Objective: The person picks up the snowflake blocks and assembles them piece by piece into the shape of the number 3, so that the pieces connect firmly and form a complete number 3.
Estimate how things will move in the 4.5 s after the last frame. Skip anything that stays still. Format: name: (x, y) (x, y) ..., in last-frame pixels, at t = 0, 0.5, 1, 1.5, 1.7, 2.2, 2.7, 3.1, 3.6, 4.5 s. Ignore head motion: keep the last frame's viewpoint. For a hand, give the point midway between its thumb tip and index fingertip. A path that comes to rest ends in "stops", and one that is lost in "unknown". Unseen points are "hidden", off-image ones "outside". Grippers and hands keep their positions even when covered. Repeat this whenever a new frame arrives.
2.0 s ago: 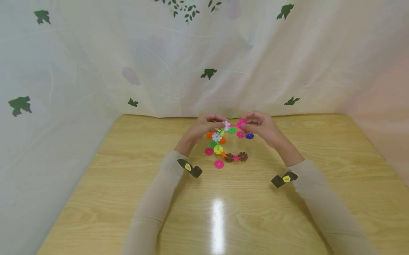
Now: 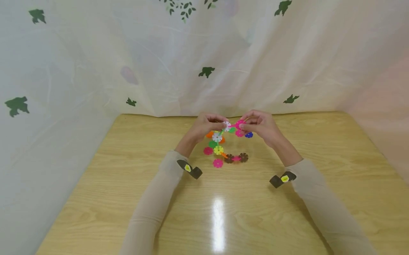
multicolored snowflake block chain: (217, 137) (216, 136) (215, 136) (213, 134) (215, 133) (218, 131) (217, 134) (214, 133) (213, 133) (211, 131)
blue snowflake block: (249, 135) (249, 135) (249, 135) (249, 135) (249, 135) (249, 135) (249, 135) (249, 135) (248, 134) (245, 124)
left hand: (227, 124) (227, 123) (226, 124) (226, 120) (224, 115) (229, 119) (234, 125) (230, 124) (230, 123) (226, 122)
right hand: (241, 123) (240, 122) (240, 125) (240, 127) (241, 127) (244, 128) (242, 127) (248, 119) (249, 133) (247, 124)

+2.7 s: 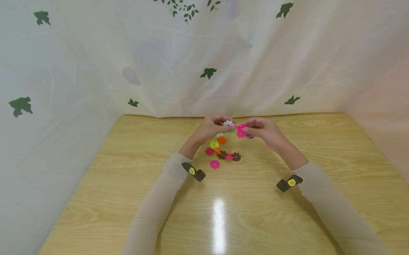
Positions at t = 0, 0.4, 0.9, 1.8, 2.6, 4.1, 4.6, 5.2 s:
multicolored snowflake block chain: (219, 135) (216, 134) (215, 134) (213, 132) (213, 134) (211, 145) stops
pink snowflake block: (242, 129) (239, 127) (239, 126) (235, 123) (235, 123) (231, 129) (231, 127) (233, 126)
blue snowflake block: (250, 137) (250, 137) (249, 135) (246, 125) (244, 123) (239, 130) (237, 128) (239, 126)
left hand: (235, 126) (232, 125) (231, 124) (228, 122) (228, 123) (233, 128) stops
right hand: (243, 128) (250, 120) (250, 134) (249, 124) (244, 124) (239, 130) (238, 127) (245, 124)

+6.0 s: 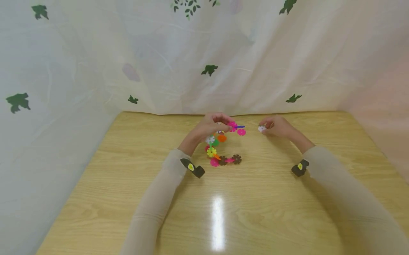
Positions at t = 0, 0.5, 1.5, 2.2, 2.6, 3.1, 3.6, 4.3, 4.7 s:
multicolored snowflake block chain: (210, 140) (210, 141) (208, 139) (207, 140) (208, 140) (208, 141) (208, 142) (194, 140) (191, 130)
pink snowflake block: (233, 126) (231, 126) (228, 126) (227, 125) (228, 126) (229, 127) (229, 129) (217, 131) (212, 128)
blue snowflake block: (240, 127) (239, 127) (236, 126) (235, 125) (236, 126) (236, 127) (237, 129) (224, 134) (219, 131)
white snowflake block: (262, 128) (256, 128) (247, 124) (244, 125) (243, 126) (242, 127) (243, 129) (231, 136) (226, 134)
left hand: (233, 126) (232, 127) (230, 126) (230, 125) (230, 126) (231, 127) (231, 129) (219, 128) (205, 113)
right hand: (261, 128) (255, 126) (249, 121) (245, 123) (244, 124) (244, 124) (244, 126) (230, 135) (226, 133)

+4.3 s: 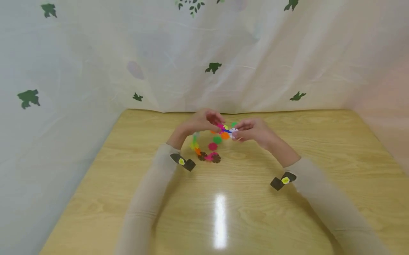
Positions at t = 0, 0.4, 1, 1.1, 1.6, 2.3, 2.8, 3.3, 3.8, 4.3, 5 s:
multicolored snowflake block chain: (197, 137) (195, 128) (196, 121) (196, 121) (198, 113) (203, 110) (203, 109) (201, 110) (203, 113) (205, 113) (209, 114)
pink snowflake block: (220, 128) (215, 125) (215, 124) (214, 124) (209, 126) (210, 128) (210, 129) (210, 130) (210, 133) (214, 133) (217, 135)
blue snowflake block: (227, 131) (222, 128) (220, 128) (219, 129) (210, 133) (208, 136) (208, 136) (209, 138) (207, 141) (212, 140) (216, 143)
white snowflake block: (234, 134) (229, 131) (224, 131) (223, 132) (211, 140) (207, 142) (207, 142) (209, 143) (206, 147) (212, 146) (215, 149)
pink snowflake block: (215, 157) (215, 157) (215, 157) (215, 157) (215, 157) (215, 157) (214, 155) (219, 148) (223, 139) (223, 132) (224, 130)
left hand: (223, 125) (208, 111) (212, 125) (212, 125) (208, 125) (209, 128) (208, 129) (209, 129) (207, 132) (212, 132) (216, 134)
right hand: (233, 133) (229, 130) (225, 130) (224, 132) (221, 144) (215, 154) (215, 157) (219, 150) (223, 141) (224, 131) (225, 130)

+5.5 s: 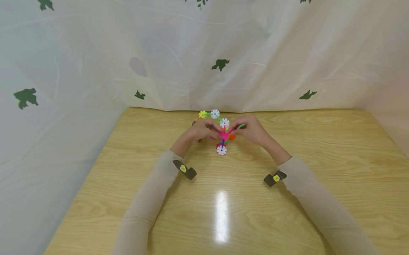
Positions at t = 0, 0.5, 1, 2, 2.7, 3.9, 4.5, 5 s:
multicolored snowflake block chain: (215, 114) (216, 114) (216, 112) (207, 110) (206, 110) (209, 112) stops
pink snowflake block: (224, 137) (224, 136) (223, 135) (215, 132) (214, 132) (219, 132) stops
blue snowflake block: (222, 145) (223, 144) (221, 143) (213, 140) (212, 140) (218, 140) stops
white snowflake block: (222, 150) (222, 151) (220, 149) (212, 145) (211, 145) (217, 147) stops
pink snowflake block: (231, 132) (230, 132) (229, 130) (221, 128) (220, 128) (224, 128) stops
pink snowflake block: (219, 147) (219, 147) (219, 147) (219, 147) (222, 149) (231, 134) (234, 123) (233, 124)
left hand: (222, 135) (223, 135) (222, 133) (214, 130) (213, 130) (217, 131) stops
right hand: (230, 132) (230, 132) (229, 132) (226, 145) (222, 149) (233, 132) (234, 122) (234, 123)

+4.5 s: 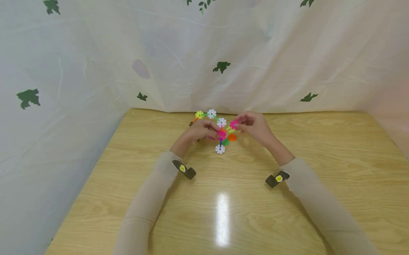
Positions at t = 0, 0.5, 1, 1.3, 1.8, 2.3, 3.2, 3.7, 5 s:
multicolored snowflake block chain: (212, 114) (211, 113) (212, 113) (213, 112) (213, 112) (212, 117) (203, 136) (201, 138) (199, 139)
pink snowflake block: (222, 135) (221, 135) (222, 134) (223, 133) (224, 133) (225, 134) (222, 145) (222, 148) (220, 148)
blue snowflake block: (220, 142) (221, 142) (222, 142) (222, 141) (224, 141) (226, 142) (226, 153) (226, 155) (225, 155)
white snowflake block: (220, 149) (220, 149) (221, 148) (222, 147) (223, 147) (227, 149) (229, 158) stops
pink snowflake block: (235, 125) (233, 125) (233, 126) (234, 124) (233, 124) (233, 123) (226, 132) (224, 134) (222, 135)
right hand: (235, 124) (235, 124) (234, 124) (235, 123) (234, 122) (233, 122) (229, 130) (227, 132) (231, 137)

